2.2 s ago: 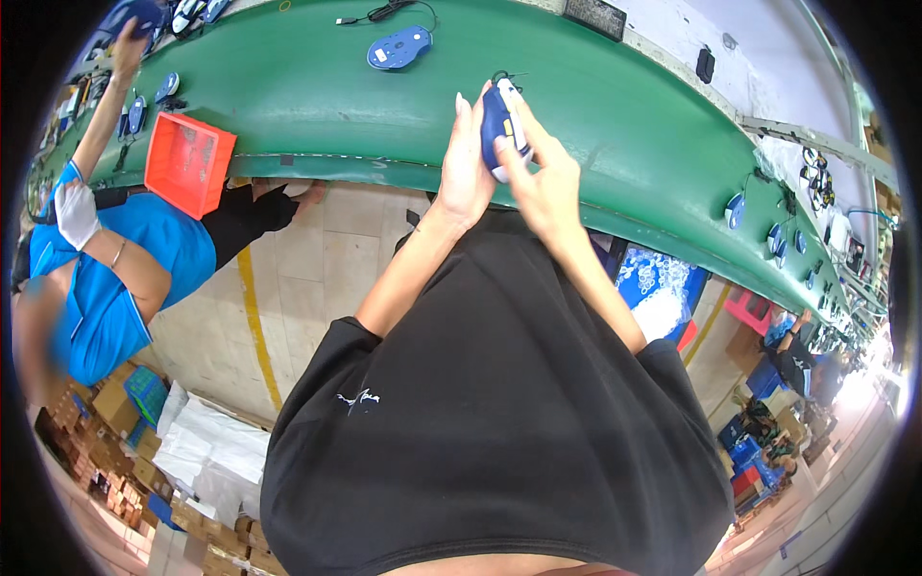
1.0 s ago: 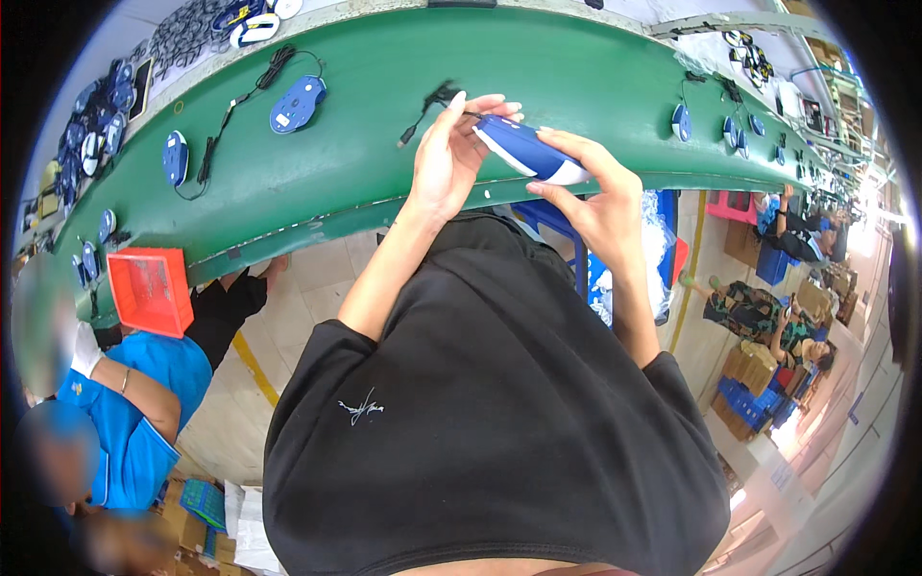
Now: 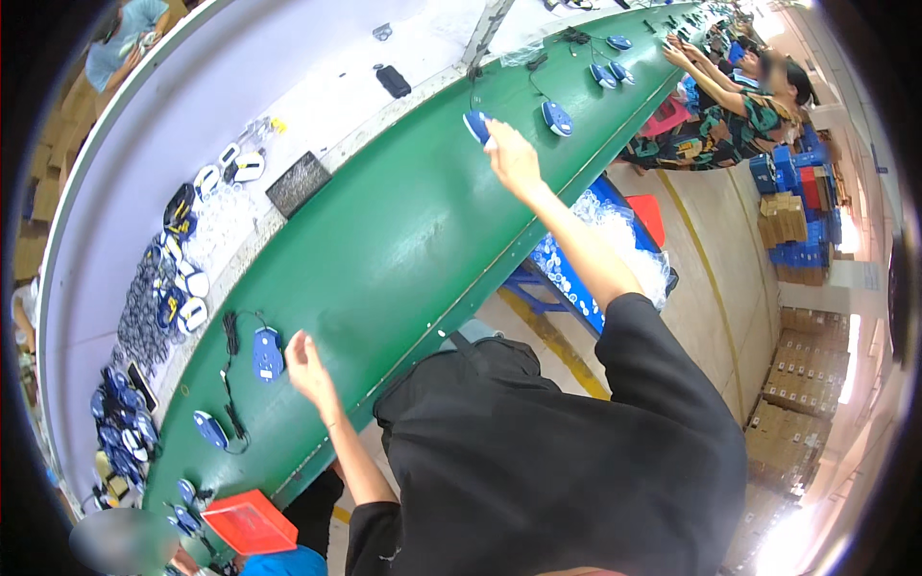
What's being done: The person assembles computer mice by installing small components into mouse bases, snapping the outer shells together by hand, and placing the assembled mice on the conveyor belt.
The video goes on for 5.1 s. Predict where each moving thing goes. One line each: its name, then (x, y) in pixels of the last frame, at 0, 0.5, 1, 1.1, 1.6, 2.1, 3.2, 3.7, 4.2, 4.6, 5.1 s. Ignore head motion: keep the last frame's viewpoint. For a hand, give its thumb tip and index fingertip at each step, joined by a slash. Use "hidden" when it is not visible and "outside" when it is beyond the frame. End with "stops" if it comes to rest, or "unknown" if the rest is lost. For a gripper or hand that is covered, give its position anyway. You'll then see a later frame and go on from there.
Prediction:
blue and white wired mouse: (478, 128) (493, 163) stops
blue wired mouse base: (268, 354) (267, 347) (323, 334) (339, 337) (340, 350) (341, 339) (329, 351) (338, 367) (336, 351) (348, 375) (365, 383)
white and blue mouse top shell: hidden hidden hidden hidden hidden hidden hidden hidden hidden (325, 390) (376, 288)
left hand: (307, 338)/(300, 331) (284, 352)/(251, 350) (342, 338)/(305, 338) (363, 339)/(321, 336) (334, 340)/(335, 323) (335, 328)/(340, 311) (323, 343)/(325, 331) (322, 360)/(326, 349) (312, 353)/(317, 331) (311, 364)/(328, 339) (331, 365)/(345, 346)
right hand: (490, 146)/(490, 121) (478, 198)/(480, 175) (348, 338)/(346, 308) (337, 337)/(335, 301) (356, 331)/(346, 317) (364, 326)/(362, 322) (346, 302)/(342, 300) (315, 154)/(311, 148) (335, 326)/(331, 325) (347, 386)/(328, 344) (389, 278)/(379, 247)

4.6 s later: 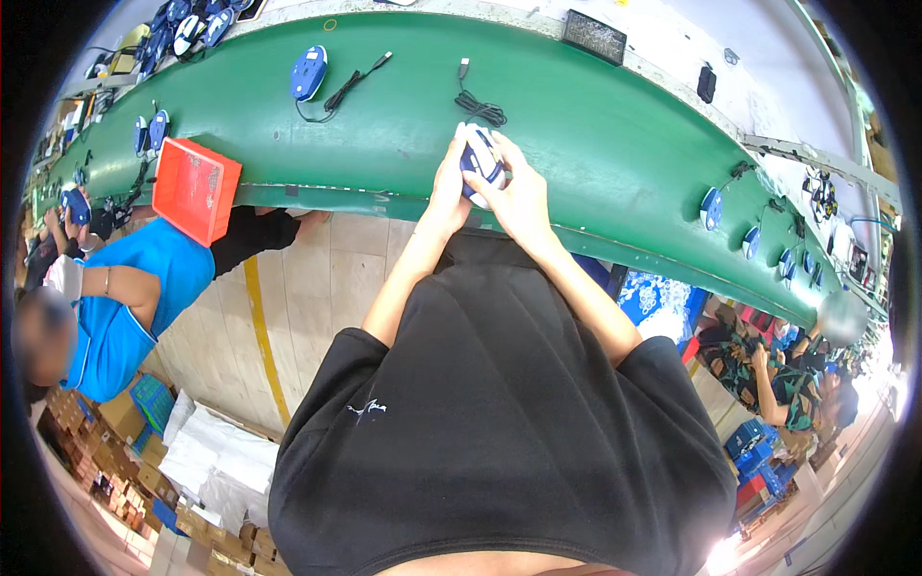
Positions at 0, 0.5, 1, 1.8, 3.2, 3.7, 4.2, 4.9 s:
blue wired mouse base: (475, 171) (465, 193) (466, 181) (491, 193) (457, 170) (473, 167) (478, 183) (470, 179)
white and blue mouse top shell: (486, 156) (577, 155) (598, 173) stops
small translucent scroll wheel: hidden hidden hidden hidden outside (502, 153) (494, 154) (475, 150)
left hand: (454, 129)/(484, 132) (461, 149)/(481, 153) (454, 132)/(493, 131) (491, 155)/(484, 137) (451, 136)/(455, 131) (468, 125)/(473, 117) (466, 137)/(479, 123) (462, 135)/(470, 116)
right hand: (469, 177)/(493, 135) (562, 160)/(587, 137) (494, 74)/(490, 62) (501, 159)/(502, 157) outside (514, 147)/(508, 140) (498, 158)/(499, 142) (484, 153)/(487, 146)

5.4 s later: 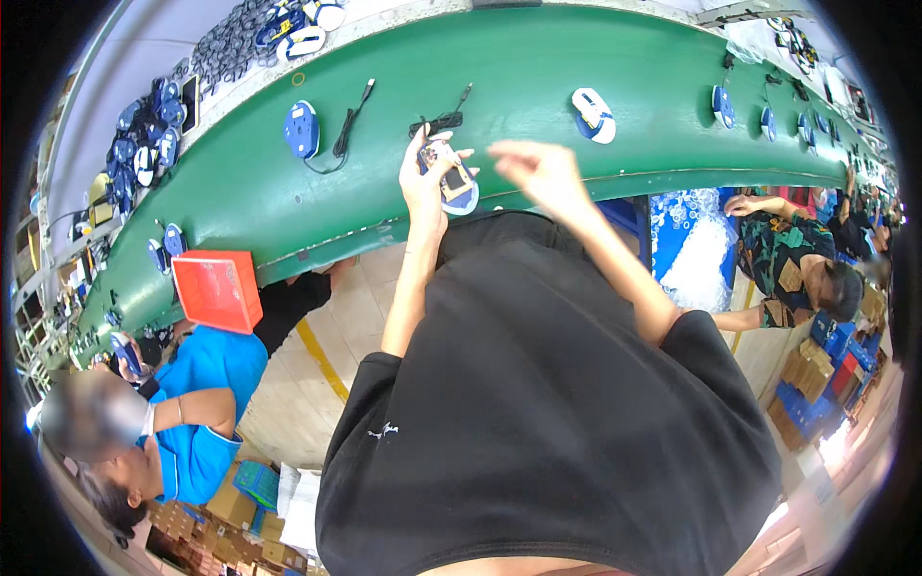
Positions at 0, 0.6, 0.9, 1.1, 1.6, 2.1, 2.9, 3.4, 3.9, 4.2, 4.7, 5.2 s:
blue wired mouse base: (451, 177) (437, 185) (432, 193) (453, 176) (474, 170) (466, 166) (608, 83) (648, 108) stops
blue wired mouse base: (301, 130) (301, 130) (301, 130) (301, 130) (301, 130) (301, 130) (301, 130) (301, 130) (341, 101) (377, 122) (457, 177) (469, 160)
white and blue mouse top shell: (592, 115) (476, 147) (456, 166) (459, 163) (468, 157) (477, 151) hidden hidden hidden hidden hidden hidden
left hand: (449, 152)/(430, 125) (403, 142)/(443, 124) (399, 145)/(444, 119) (458, 137)/(441, 116) (469, 130)/(461, 124) (454, 140)/(455, 114) (420, 122)/(483, 162) (330, 186)/(384, 234) (368, 104)/(317, 101) (393, 107)/(362, 113) (406, 128)/(469, 138) (478, 140)/(475, 127)
right hand: (506, 163)/(498, 149) (471, 160)/(469, 122) (450, 191)/(451, 126) (475, 171)/(472, 120) (504, 159)/(492, 153) (498, 182)/(506, 128) (625, 97)/(622, 101) (651, 113)/(648, 121) (549, 147)/(547, 127) (469, 151)/(470, 122) (463, 143)/(450, 137) (508, 157)/(511, 151)

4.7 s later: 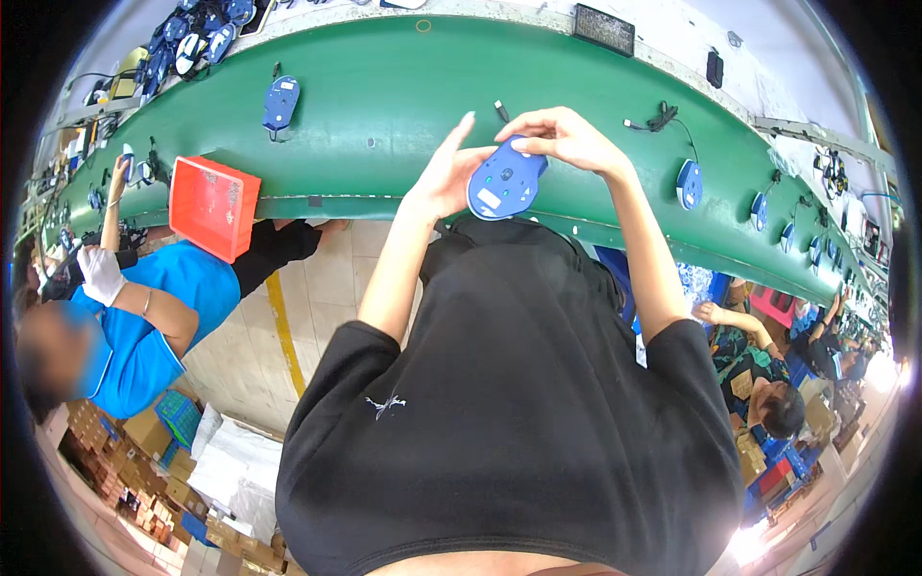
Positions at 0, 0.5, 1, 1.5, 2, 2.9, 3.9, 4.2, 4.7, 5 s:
blue wired mouse base: (506, 179) (523, 168) (531, 158) (532, 165) (525, 144) (536, 112) (528, 96) (535, 103) (521, 125) (510, 145)
left hand: (466, 115)/(518, 146) (531, 152)/(528, 138) (535, 143)/(527, 134) (534, 152)/(527, 145) (525, 127)/(514, 123) (542, 99)/(517, 94) (541, 94)/(528, 57) (549, 99)/(531, 64) (529, 124)/(523, 89) (516, 142)/(507, 109)
right hand: (519, 149)/(507, 139) (554, 178)/(558, 173) (560, 169)/(564, 164) (565, 179)/(565, 169) (561, 155)/(556, 143) (580, 126)/(573, 109) (573, 103)/(574, 95) (579, 116)/(576, 101) (619, 38)/(620, 40) (616, 28)/(614, 25)

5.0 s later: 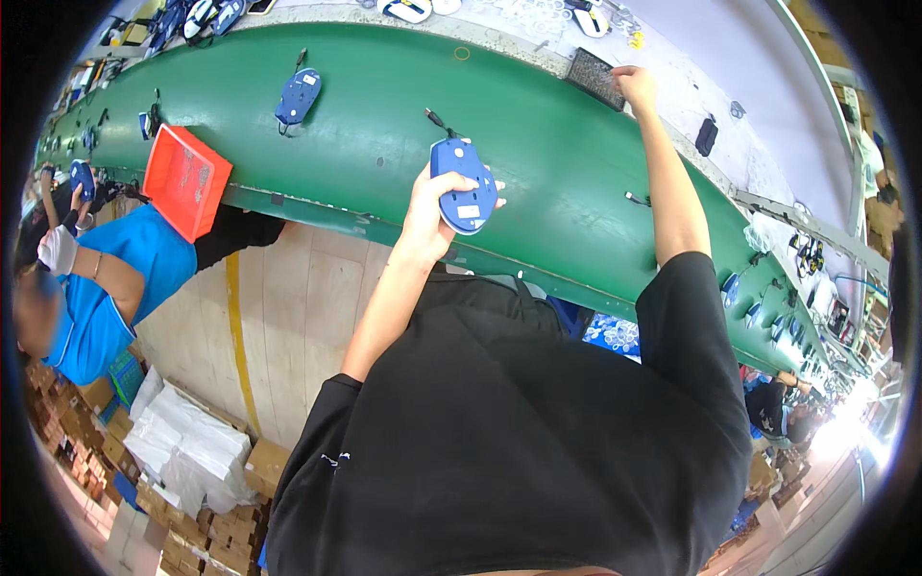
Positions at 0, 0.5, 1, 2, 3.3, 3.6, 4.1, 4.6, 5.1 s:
blue wired mouse base: (464, 186) (472, 166) (474, 171) (467, 169) (455, 214) (465, 209) (471, 205) (447, 186) (431, 172)
left hand: (471, 184)/(473, 146) (482, 166)/(475, 119) (482, 164)/(476, 139) (437, 131)/(472, 132) (450, 166)/(454, 156) (462, 170)/(467, 163) (467, 165)/(471, 163) (448, 150)/(453, 147) (430, 135)/(437, 130)
right hand: (615, 74)/(613, 70) (498, 208)/(504, 198) (511, 213)/(507, 201) (568, 119)/(569, 115) (458, 180)/(460, 167) (470, 179)/(473, 169) (473, 172)/(476, 166) outside (476, 59)/(486, 50)

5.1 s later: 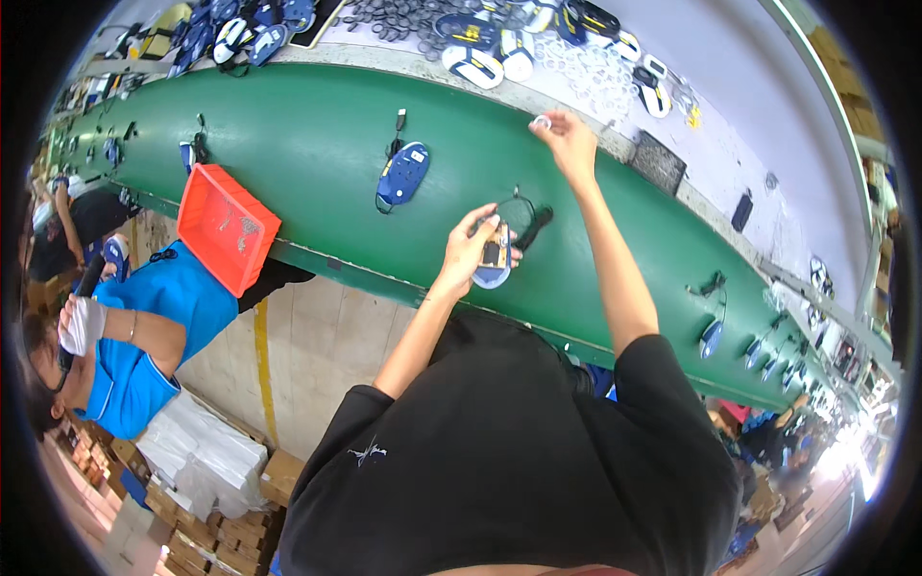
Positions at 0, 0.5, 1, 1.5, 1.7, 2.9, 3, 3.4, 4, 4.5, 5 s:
blue wired mouse base: (493, 253) (523, 274) (519, 297) (508, 273) (505, 286) (544, 294) (545, 292) (559, 300) (551, 308) (564, 331) (678, 302)
blue and white wired mouse: (403, 173) (403, 173) (403, 173) (403, 173) (403, 173) (403, 173) (403, 173) (403, 173) (403, 173) (403, 173) (441, 164)
white and blue mouse top shell: (620, 294) (620, 294) (620, 294) (620, 294) (623, 275) hidden hidden hidden hidden (574, 334) hidden
small translucent scroll wheel: (542, 125) (554, 259) (530, 275) (507, 249) (508, 250) hidden hidden hidden hidden hidden hidden
left hand: (495, 218)/(498, 206) (525, 242)/(529, 217) (511, 261)/(527, 241) (521, 255)/(518, 234) (517, 260)/(518, 239) (539, 279)/(547, 263) (539, 275)/(546, 262) (554, 270)/(560, 258) (542, 271)/(549, 252) (522, 280)/(574, 267) (447, 167)/(406, 141)
right hand: (537, 129)/(547, 118) (559, 271)/(565, 252) (538, 287)/(542, 270) (529, 303)/(530, 283) (611, 276)/(630, 263) (554, 317)/(555, 290) (553, 319)/(548, 295) (562, 331)/(558, 306) (591, 331)/(561, 318) (587, 344)/(604, 332) (675, 308)/(668, 302)

